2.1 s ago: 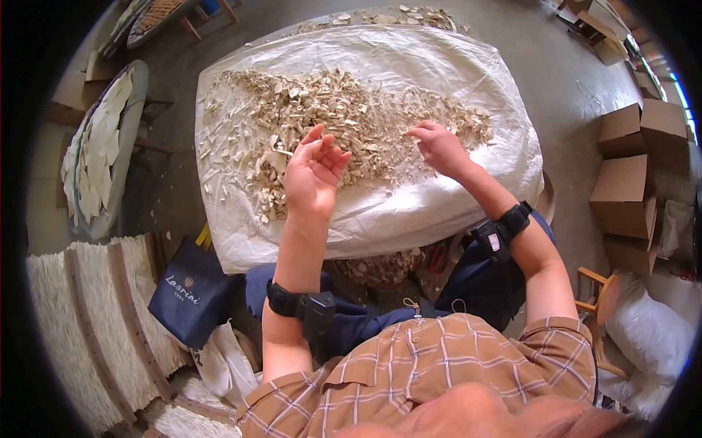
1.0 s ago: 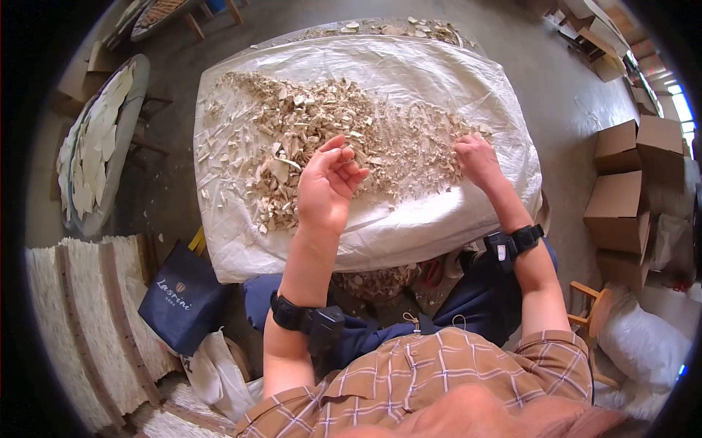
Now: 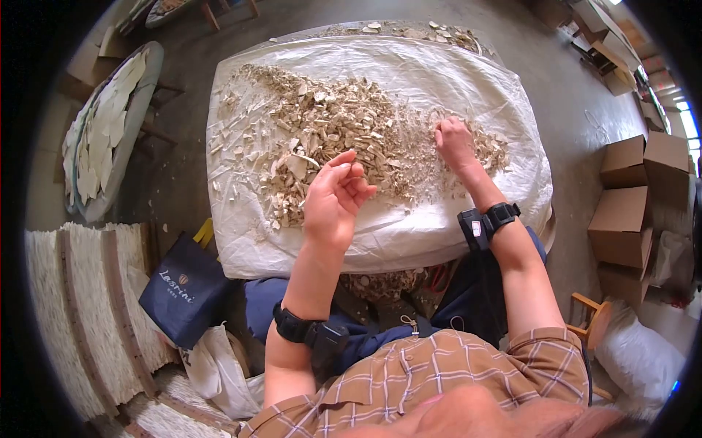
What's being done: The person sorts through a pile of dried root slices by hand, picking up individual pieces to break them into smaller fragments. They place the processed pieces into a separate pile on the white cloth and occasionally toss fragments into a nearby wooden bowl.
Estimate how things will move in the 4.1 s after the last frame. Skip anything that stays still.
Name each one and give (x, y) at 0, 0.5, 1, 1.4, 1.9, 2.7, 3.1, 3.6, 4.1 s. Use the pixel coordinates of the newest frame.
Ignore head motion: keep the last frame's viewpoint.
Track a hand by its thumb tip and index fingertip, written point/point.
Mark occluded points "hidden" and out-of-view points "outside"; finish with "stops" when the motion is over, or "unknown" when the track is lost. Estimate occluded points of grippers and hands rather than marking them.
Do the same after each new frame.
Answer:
left hand: (342, 166)/(350, 153) (358, 162)/(365, 150) (348, 164)/(355, 152) (350, 157)/(358, 145) (368, 153)/(374, 143) (359, 151)/(367, 139) (349, 155)/(356, 144) (349, 153)/(356, 141) (358, 148)/(365, 135)
right hand: (437, 129)/(440, 131) (444, 131)/(443, 128) (438, 129)/(441, 130) (460, 139)/(459, 141) (436, 245)/(429, 241) (455, 152)/(453, 150) (438, 135)/(441, 138) (448, 135)/(451, 140) (448, 140)/(447, 139)

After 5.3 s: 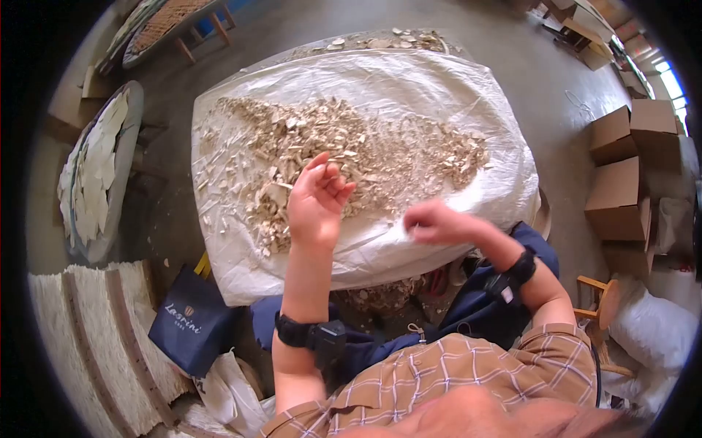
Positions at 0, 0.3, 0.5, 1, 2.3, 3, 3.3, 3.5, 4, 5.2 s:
left hand: (318, 169)/(325, 156) (326, 168)/(331, 156) (326, 169)/(331, 158) (335, 169)/(340, 158) (327, 173)/(332, 161) (331, 172)/(336, 161) (325, 174)/(331, 163) (325, 175)/(331, 163) (313, 180)/(319, 166) (309, 173)/(315, 160)
right hand: (414, 232)/(411, 231) (413, 240)/(406, 242) (446, 192)/(443, 194) (467, 176)/(462, 172) (472, 159)/(471, 160) (459, 165)/(459, 163) (468, 157)/(463, 148) (432, 171)/(420, 159) (430, 134)/(431, 110) (385, 205)/(379, 196)

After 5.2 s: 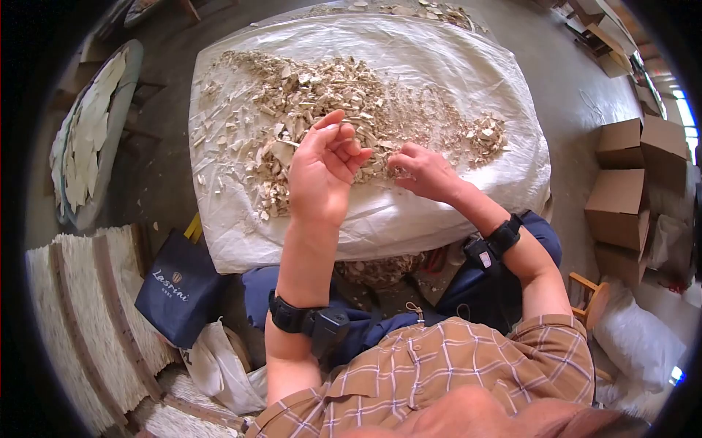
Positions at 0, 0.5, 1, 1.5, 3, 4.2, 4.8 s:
right hand: (401, 174)/(396, 164) (413, 176)/(409, 174) (422, 173)/(423, 172) (403, 172)/(401, 168) (438, 163)/(439, 164) (451, 144)/(452, 146) (445, 140)/(447, 140)

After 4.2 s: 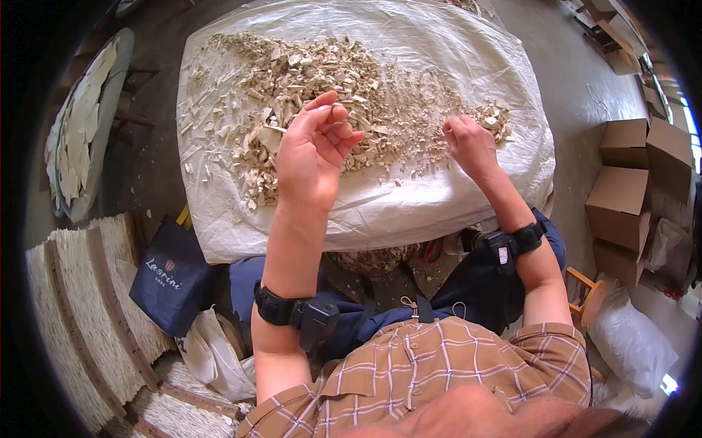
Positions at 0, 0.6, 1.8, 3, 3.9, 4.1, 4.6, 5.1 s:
left hand: (320, 110)/(330, 97) (321, 113)/(333, 95) (314, 115)/(325, 98) (301, 117)/(312, 101) stops
right hand: (451, 132)/(453, 134) (445, 127)/(447, 128) (452, 119)/(454, 120) (414, 165)/(414, 166) (402, 229)/(395, 227) (398, 186)/(391, 178) (401, 150)/(401, 145) (409, 144)/(408, 145)

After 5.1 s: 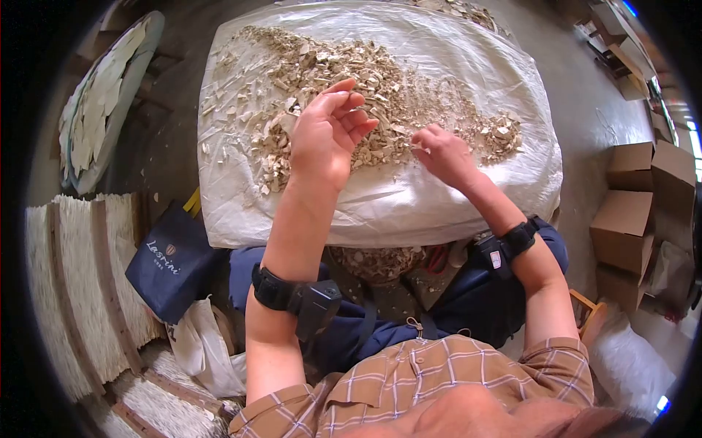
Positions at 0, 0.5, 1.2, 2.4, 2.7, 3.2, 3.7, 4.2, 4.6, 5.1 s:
right hand: (426, 143)/(424, 144) (421, 145)/(424, 146) (415, 140)/(419, 143) (429, 163)/(427, 161) (462, 132)/(458, 130) (467, 126)/(464, 125) (472, 139)/(469, 138) (456, 136)/(455, 137) (440, 138)/(441, 140) (440, 186)/(434, 181)

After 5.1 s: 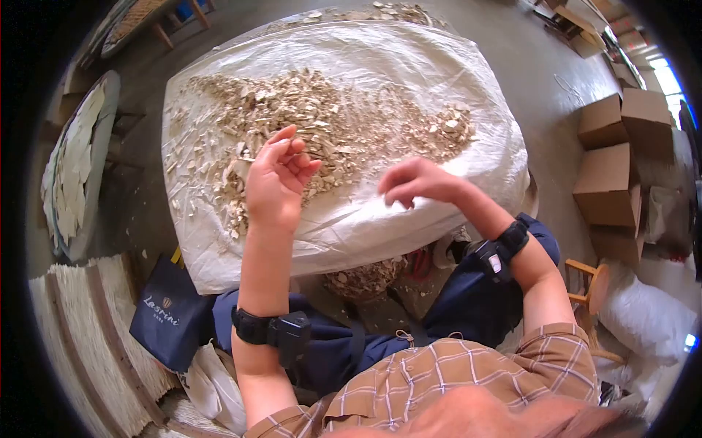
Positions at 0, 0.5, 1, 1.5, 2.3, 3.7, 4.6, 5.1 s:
small dried root piece: hidden hidden hidden (386, 148) (393, 133) (367, 152) stops
left hand: (284, 143)/(291, 129) (281, 140)/(288, 126) (271, 143)/(283, 128) (288, 136)/(298, 121) (293, 137)/(303, 124) (359, 158)/(352, 143) (362, 154)/(354, 140) (365, 151)/(357, 139)
right hand: (389, 198)/(383, 195) (349, 174)/(337, 157) (389, 155)/(384, 157) (391, 148)/(386, 146) (399, 137)/(390, 130) (389, 143)/(382, 143) (379, 144)/(371, 145) (378, 145)/(380, 152)

